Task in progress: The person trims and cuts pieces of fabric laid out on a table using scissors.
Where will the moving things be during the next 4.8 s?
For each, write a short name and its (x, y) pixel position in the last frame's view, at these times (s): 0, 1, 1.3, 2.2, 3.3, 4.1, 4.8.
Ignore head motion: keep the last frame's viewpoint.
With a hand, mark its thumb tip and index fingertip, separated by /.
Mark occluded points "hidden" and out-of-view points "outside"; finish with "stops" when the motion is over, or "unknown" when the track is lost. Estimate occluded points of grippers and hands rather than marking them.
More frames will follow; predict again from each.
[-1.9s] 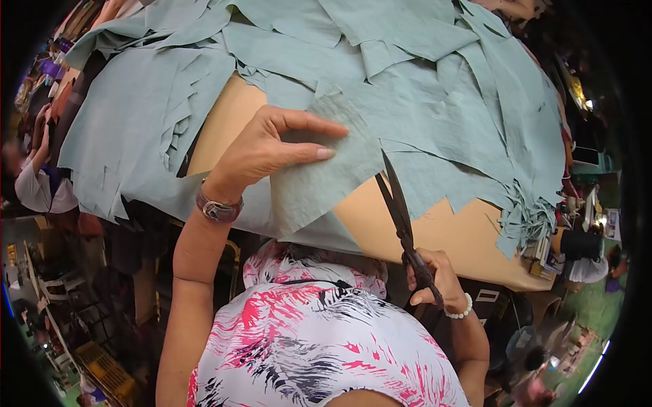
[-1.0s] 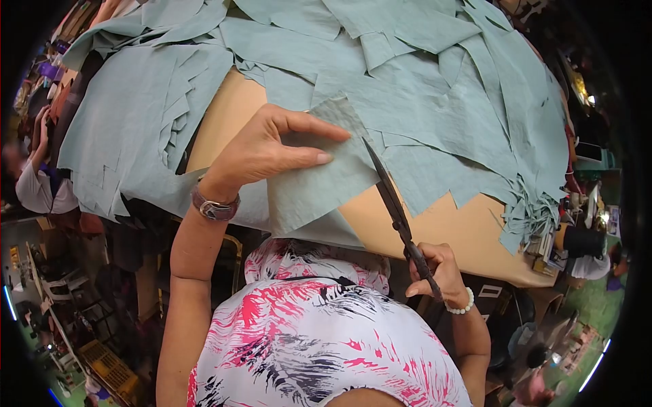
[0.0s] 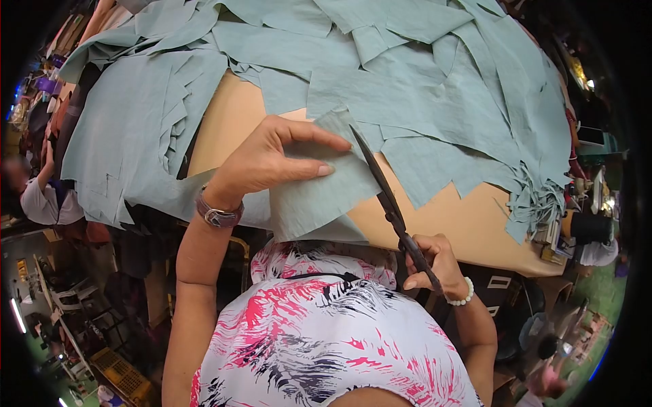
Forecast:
large black tailor's scissors: (392, 211) (389, 210) (389, 211) (419, 110) (415, 114) stops
pale green fabric panel with a long strip: (316, 187) (326, 201) (328, 207) (253, 196) (288, 185) (256, 194) (207, 128)
left hand: (328, 170)/(344, 148) (339, 186)/(356, 163) (343, 193)/(362, 171) (225, 158)/(244, 161) (289, 150)/(306, 117) (160, 127)/(151, 127) outside
right hand: (400, 287)/(415, 268) (394, 280)/(411, 263) (390, 278)/(410, 261) (400, 146)/(404, 141) (417, 140)/(424, 119) (340, 131)/(333, 134) (339, 175)/(343, 155)

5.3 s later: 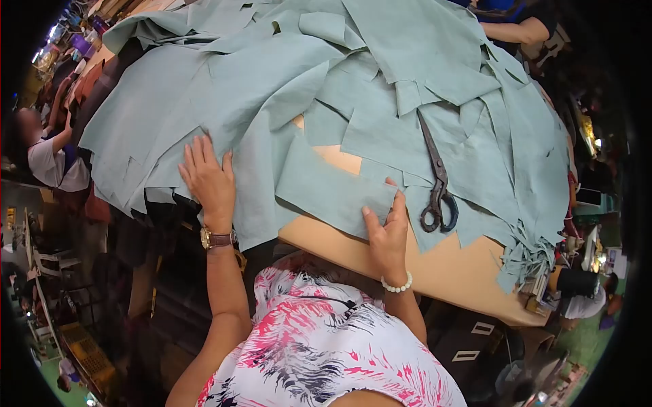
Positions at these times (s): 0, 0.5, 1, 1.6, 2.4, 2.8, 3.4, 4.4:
large black tailor's scissors: (439, 173) (439, 173) (439, 173) (439, 173) (429, 221) (416, 260) (404, 244) (405, 246)
pale green fabric panel with a long strip: (260, 153) (252, 130) (238, 123) (247, 136) (256, 154) (257, 155) (260, 161) (261, 162)
left hand: (226, 148)/(201, 132) (198, 21)/(201, 2) (241, 1)/outside (316, 185)/(304, 152) (356, 239)/(364, 225) (357, 241)/(366, 228) stops
right hand: (370, 210)/(387, 183) (411, 225)/(416, 205) (338, 245)/(352, 211) (444, 209)/(451, 192) (434, 267)/(448, 261) (436, 310)/(448, 295) (426, 294)/(443, 276) (428, 294)/(446, 275)

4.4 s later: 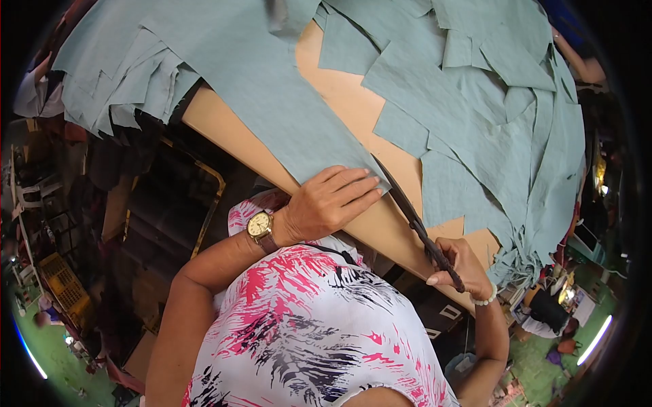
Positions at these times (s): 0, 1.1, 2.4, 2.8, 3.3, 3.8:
large black tailor's scissors: (414, 221) (402, 204) (392, 189) (394, 195) (387, 184) (387, 185)
pale green fabric panel with a long strip: (257, 77) (260, 83) (264, 90) (264, 92) (265, 103) hidden
left hand: (359, 201)/(375, 190) (358, 208)/(376, 194) (333, 206)/(366, 193) (328, 199)/(360, 179) (337, 210)/(363, 192) unknown
right hand: (422, 282)/(444, 265) (410, 264)/(436, 254) (401, 255)/(426, 242) (401, 256)/(428, 247) (396, 248)/(425, 236) (397, 245)/(427, 236)

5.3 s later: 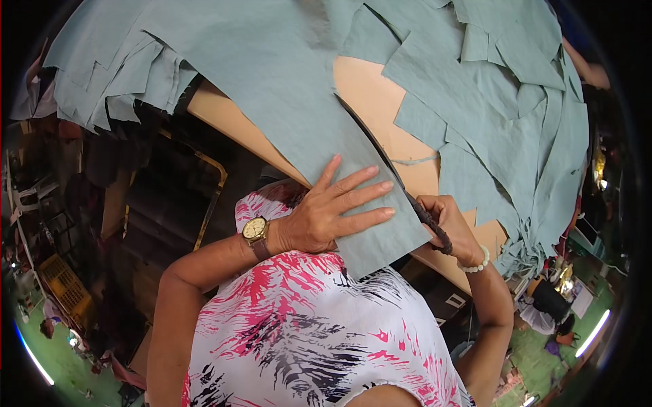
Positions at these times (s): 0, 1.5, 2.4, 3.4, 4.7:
large black tailor's scissors: (390, 169) (353, 119) (374, 181) (375, 177) (388, 198)
pale green fabric panel with a long strip: (285, 92) (277, 77) (270, 44) (272, 61) (306, 73)
left hand: (359, 235)/(388, 214) (362, 250)/(389, 234) (327, 141)/(339, 107) (327, 161)/(348, 140) (372, 183)/(394, 160)
right hand: (411, 226)/(426, 228) (370, 233)/(371, 219) (377, 234)/(386, 239) (395, 230)/(392, 240) (378, 254)/(379, 260)

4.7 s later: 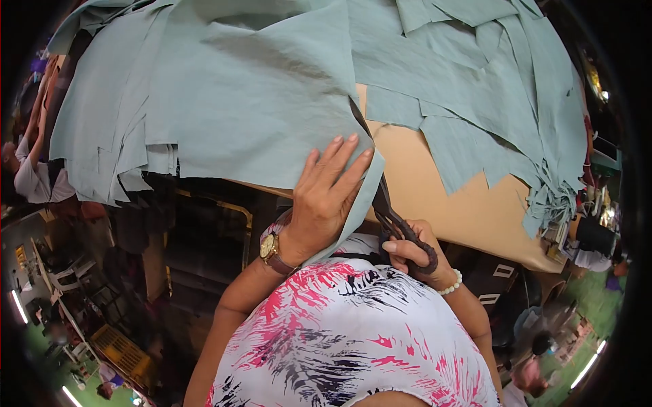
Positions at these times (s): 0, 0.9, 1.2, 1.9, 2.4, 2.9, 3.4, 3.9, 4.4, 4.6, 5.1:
large black tailor's scissors: (380, 188) (384, 202) (384, 197) (378, 179) (377, 163) (379, 164) (382, 158) (379, 141) stops
pale green fabric panel with a long strip: (263, 107) (274, 112) (275, 107) (273, 104) (275, 95) (278, 93) (280, 93) (274, 96) stops
left hand: (358, 180)/(368, 152) (368, 186)/(379, 157) (369, 187)/(379, 158) (363, 190)/(374, 163) (363, 191)/(375, 165) (363, 198)/(376, 171) (361, 204)/(373, 181) (356, 207)/(368, 182) (351, 212)/(362, 187) (350, 211)/(361, 188) (342, 212)/(356, 190)
right hand: (386, 244)/(391, 250) (383, 254)/(390, 258) (381, 251)/(386, 254) (374, 244)/(381, 249) (371, 237)/(380, 245) (370, 228)/(376, 238) (379, 215)/(380, 227) (385, 196)/(376, 211) (378, 195)/(371, 212) (374, 196)/(366, 211) (382, 191)/(374, 209)

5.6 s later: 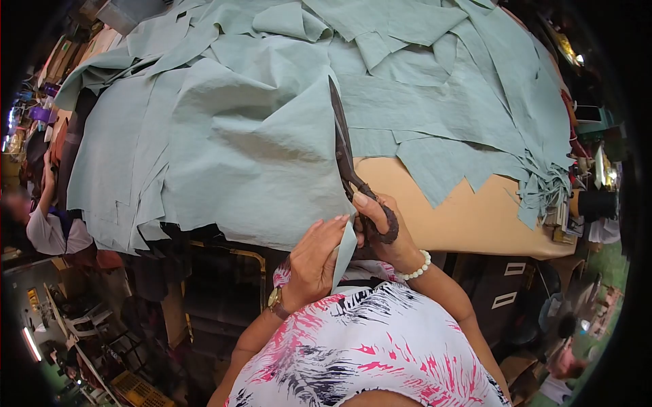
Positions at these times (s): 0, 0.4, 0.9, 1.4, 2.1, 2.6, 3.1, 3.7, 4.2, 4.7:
large black tailor's scissors: (345, 163) (347, 169) (356, 172) (379, 214) (367, 202) (363, 199) (360, 198) (363, 196) (359, 192) (354, 191)
pale green fabric panel with a long strip: (260, 155) (261, 155) (262, 161) (261, 191) (262, 188) (262, 193) (261, 192) hidden hidden (260, 193)
left hand: (337, 246)/(345, 227) (336, 247)/(343, 227) (284, 174)/(258, 144) (298, 190)/(291, 168) (333, 184)/(286, 138) (329, 181)/(283, 140) (326, 179)/(282, 139) unknown
right hand: (355, 194)/(357, 216) (349, 202)/(352, 221) (368, 200)/(379, 218) (402, 254)/(411, 259) (397, 239)/(405, 245) (393, 239)/(399, 243) (386, 238)/(399, 243) (388, 241)/(397, 241) (386, 236)/(397, 236) (376, 231)/(386, 233)

